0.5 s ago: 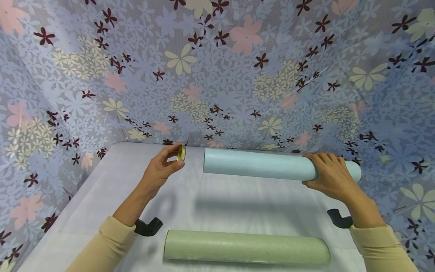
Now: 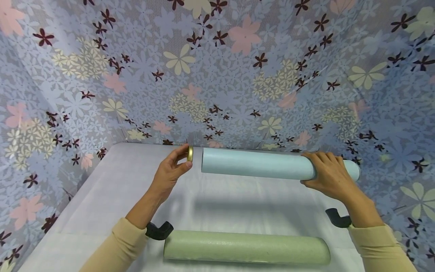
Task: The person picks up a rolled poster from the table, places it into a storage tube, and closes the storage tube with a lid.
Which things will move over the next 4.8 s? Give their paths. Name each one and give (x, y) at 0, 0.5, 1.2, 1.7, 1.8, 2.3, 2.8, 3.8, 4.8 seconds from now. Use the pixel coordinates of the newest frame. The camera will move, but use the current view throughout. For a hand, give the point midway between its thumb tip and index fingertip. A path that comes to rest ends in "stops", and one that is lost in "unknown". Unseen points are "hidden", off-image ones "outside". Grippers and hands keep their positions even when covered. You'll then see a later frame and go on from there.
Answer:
light blue storage tube: (279, 165) (279, 166) (279, 167) (279, 167) (279, 167) (278, 167) (279, 168) (273, 170) (258, 176)
round gold lid: (190, 154) (197, 157) (200, 160) (200, 160) (200, 160) (200, 161) (201, 163) (195, 165) hidden
left hand: (196, 154) (203, 158) (207, 160) (207, 160) (208, 160) (208, 161) (210, 163) (207, 163) (207, 175)
right hand: (307, 168) (306, 168) (306, 169) (305, 169) (306, 169) (305, 169) (305, 170) (301, 171) (283, 177)

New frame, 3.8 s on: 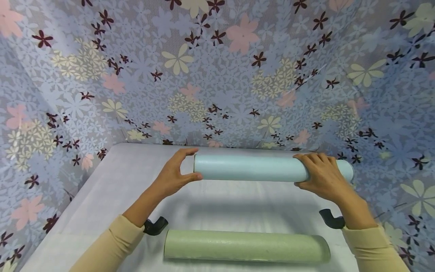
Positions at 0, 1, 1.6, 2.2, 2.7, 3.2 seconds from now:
light blue storage tube: (273, 169) (258, 175) (248, 189) (243, 201) (240, 206) (240, 207)
left hand: (207, 163) (206, 175) (202, 188) (199, 200) (198, 204) (197, 205)
right hand: (300, 170) (282, 176) (274, 189) (268, 202) (267, 208) (266, 209)

